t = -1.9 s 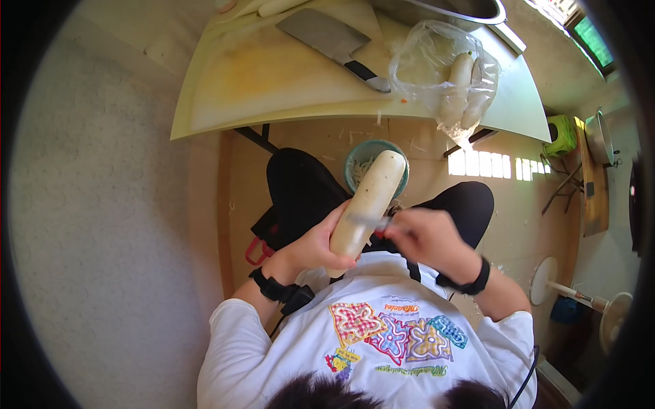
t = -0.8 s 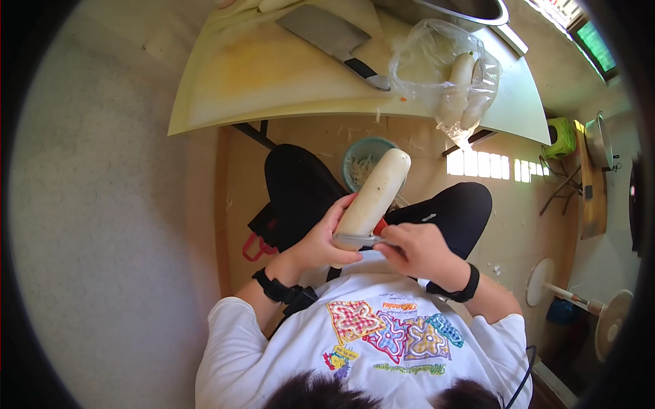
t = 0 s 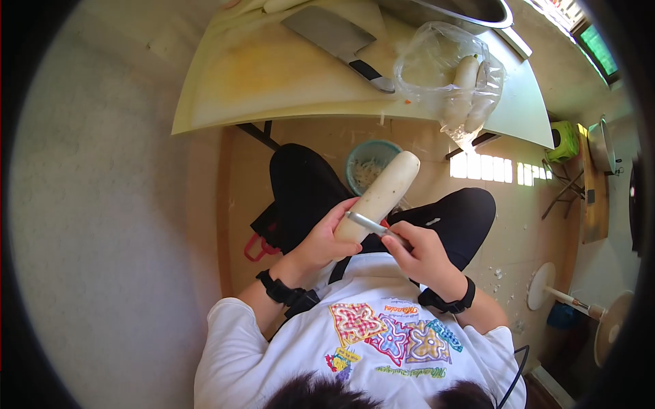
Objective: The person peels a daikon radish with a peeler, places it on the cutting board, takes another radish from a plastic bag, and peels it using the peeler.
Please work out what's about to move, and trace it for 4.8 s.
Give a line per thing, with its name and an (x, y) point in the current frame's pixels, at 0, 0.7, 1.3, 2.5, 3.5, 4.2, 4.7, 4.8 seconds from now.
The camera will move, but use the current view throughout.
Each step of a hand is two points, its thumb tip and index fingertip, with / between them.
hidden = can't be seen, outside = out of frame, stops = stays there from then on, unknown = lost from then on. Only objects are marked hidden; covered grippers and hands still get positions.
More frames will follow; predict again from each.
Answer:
white daikon radish: (376, 199) (372, 194) (367, 194) (360, 179) (371, 195) (370, 194) (381, 188) (378, 188)
metal vegetable peeler: (377, 228) (527, 161) (399, 188) (603, 151) (609, 168) (525, 133) (473, 166) (442, 173)
left hand: (364, 251)/(365, 201) (354, 247)/(353, 191) (356, 239)/(348, 194) (337, 228)/(327, 188) (339, 251)/(339, 197) (332, 249)/(338, 197) (338, 232)/(360, 188) (351, 240)/(371, 187)
right hand: (384, 242)/(390, 241) (527, 170)/(512, 173) (407, 199)/(410, 197) (611, 157)/(601, 152) (610, 172)/(596, 160) (526, 142)/(512, 143) (474, 172)/(462, 180) (443, 190)/(436, 192)

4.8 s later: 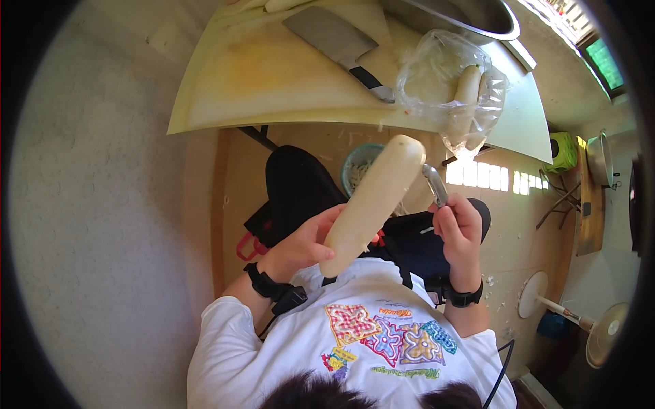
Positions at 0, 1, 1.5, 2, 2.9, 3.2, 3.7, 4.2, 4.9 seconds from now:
white daikon radish: (372, 203) (376, 199) (380, 195) (378, 193) (363, 202) (359, 201) (361, 200) (369, 215) (378, 217)
metal vegetable peeler: (438, 190) (386, 241) (379, 242) (393, 211) (422, 192) (372, 240) (366, 249) (402, 204) (457, 188)
left hand: (343, 257)/(366, 201) (369, 259)/(373, 193) (368, 247)/(365, 185) (361, 238)/(359, 182) (363, 248)/(362, 194) (361, 247)/(362, 192) (354, 258)/(361, 194) (357, 271)/(366, 208) (351, 276)/(364, 207)
right hand: (438, 207)/(431, 209) (395, 247)/(399, 239) (387, 253)/(391, 240) (402, 223)/(405, 216) (428, 202)/(421, 220) (380, 251)/(387, 248) (376, 258)/(381, 251) (409, 217)/(413, 217) (458, 193)/(450, 210)

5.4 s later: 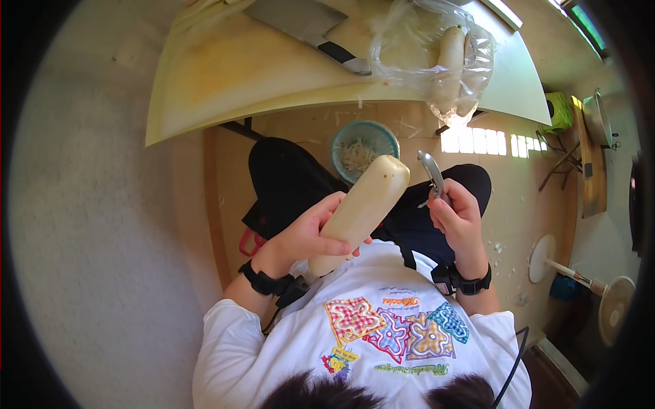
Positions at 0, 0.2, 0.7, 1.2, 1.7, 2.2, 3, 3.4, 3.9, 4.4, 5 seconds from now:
white daikon radish: (360, 212) (354, 208) (342, 220) (342, 220) (345, 215) (347, 229) (343, 234) (347, 238) (348, 237) (354, 243) (354, 245)
metal vegetable peeler: (435, 178) (418, 190) (373, 228) (373, 220) (383, 204) (415, 186) (385, 253) (381, 254) (386, 248) (418, 203) (392, 259)
left hand: (353, 251)/(365, 196) (356, 245)/(362, 189) (349, 250)/(348, 200) (350, 251)/(349, 198) (353, 243)/(354, 193) (349, 268)/(351, 216) (358, 258)/(355, 221) (355, 258)/(353, 224) (356, 258)/(353, 222) (360, 264)/(359, 228) (354, 266)/(354, 229)
right hand: (428, 202)/(434, 207) (421, 209)/(426, 207) (382, 240)/(389, 226) (382, 232)/(390, 220) (392, 213)/(398, 205) (419, 202)/(419, 204) (394, 258)/(399, 246) (389, 261)/(397, 249) (397, 255)/(401, 244) (425, 220)/(422, 221) (400, 270)/(413, 250)

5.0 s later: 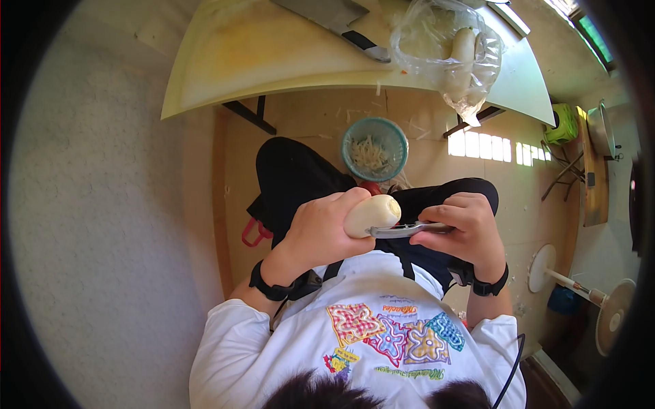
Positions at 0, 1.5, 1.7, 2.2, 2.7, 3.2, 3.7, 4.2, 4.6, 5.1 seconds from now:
white daikon radish: (369, 217) (362, 222) (359, 210) (362, 207) (358, 205) (361, 208) (360, 208) (340, 203) (355, 201) (341, 211)
metal vegetable peeler: (407, 230) (430, 195) (413, 215) (389, 214) (389, 215) (388, 212) (434, 172) (419, 182) (421, 183) (416, 184)
left hand: (368, 239)/(370, 201) (368, 242)/(361, 210) (371, 231)/(357, 197) (375, 231)/(360, 192) (358, 219)/(347, 187) (358, 224)/(351, 189) (357, 222)/(349, 189) (354, 198)/(339, 164) (358, 194)/(362, 165) (359, 203)/(359, 178)
right hand: (415, 241)/(428, 221) (434, 206)/(436, 207) (418, 227)/(423, 221) (395, 228)/(404, 217) (394, 227)/(404, 216) (391, 225)/(403, 216) (441, 187)/(439, 196) (426, 195)/(421, 211) stops

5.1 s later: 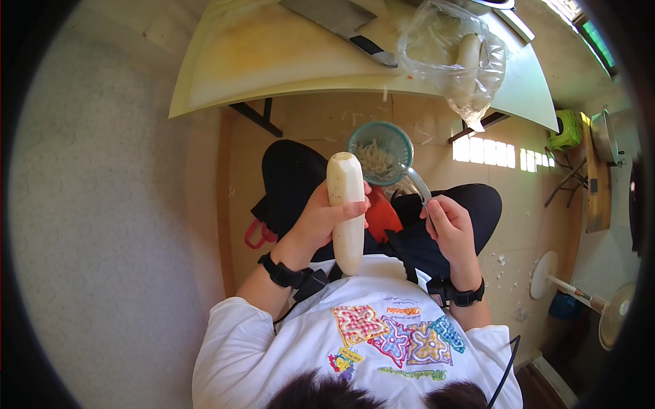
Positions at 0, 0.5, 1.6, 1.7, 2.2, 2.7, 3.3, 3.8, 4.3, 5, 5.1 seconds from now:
white daikon radish: (347, 212) (357, 216) (363, 219) (362, 218) (375, 220) (369, 218) (378, 247) (372, 221) (372, 221) (379, 220) (379, 222)
metal vegetable peeler: (421, 187) (422, 188) (396, 210) (394, 209) (422, 187) (404, 221) (421, 181) (408, 238) (399, 232) (411, 226) (404, 228)
left hand: (366, 205)/(365, 180) (354, 181)/(365, 181) (378, 229)/(385, 188) (377, 226)/(382, 185) (381, 246)/(392, 198) (374, 246)/(391, 196) (375, 276)/(403, 236) (377, 248)/(393, 205) (378, 246)/(388, 207) (384, 245)/(395, 205) (384, 246)/(394, 206)
right hand: (428, 203)/(422, 216) (429, 202)/(424, 216) (399, 222)/(415, 214) (398, 223)/(414, 214) (427, 198)/(432, 206) (405, 231)/(418, 227) (420, 189)/(434, 199) (411, 249)/(424, 236) (403, 244)/(418, 231) (414, 241)/(424, 231) (407, 242)/(419, 227)

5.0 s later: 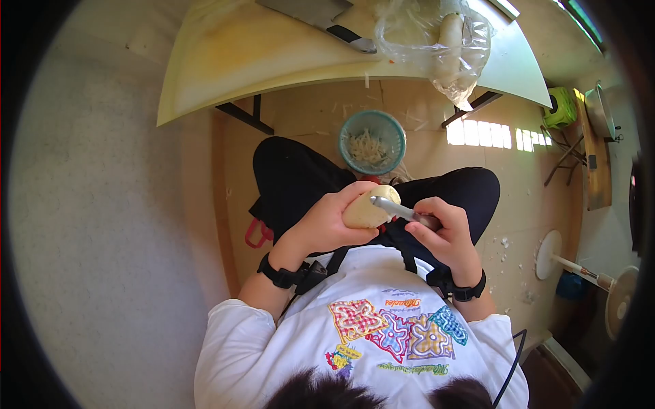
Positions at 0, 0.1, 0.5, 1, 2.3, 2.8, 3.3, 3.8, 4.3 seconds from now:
white daikon radish: (368, 209) (368, 210) (368, 213) (373, 218) (344, 211) (332, 208) (338, 206) (351, 204) (346, 208)
metal vegetable peeler: (402, 212) (395, 214) (395, 218) (430, 171) (430, 184) (410, 187) (387, 201) (379, 207) (376, 213)
left hand: (376, 233)/(384, 192) (376, 234)/(383, 193) (375, 236)/(381, 194) (378, 243)/(384, 195) (361, 223)/(361, 193) (358, 215)/(353, 187) (360, 214)/(352, 187) (361, 214)/(353, 184) (354, 220)/(347, 187)
right hand: (406, 227)/(416, 216) (399, 229)/(410, 212) (400, 230)/(410, 215) (432, 190)/(430, 194) (433, 205)/(432, 208) (416, 204)/(419, 204) (392, 215)/(400, 214) (388, 222)/(395, 210) (381, 223)/(386, 212)

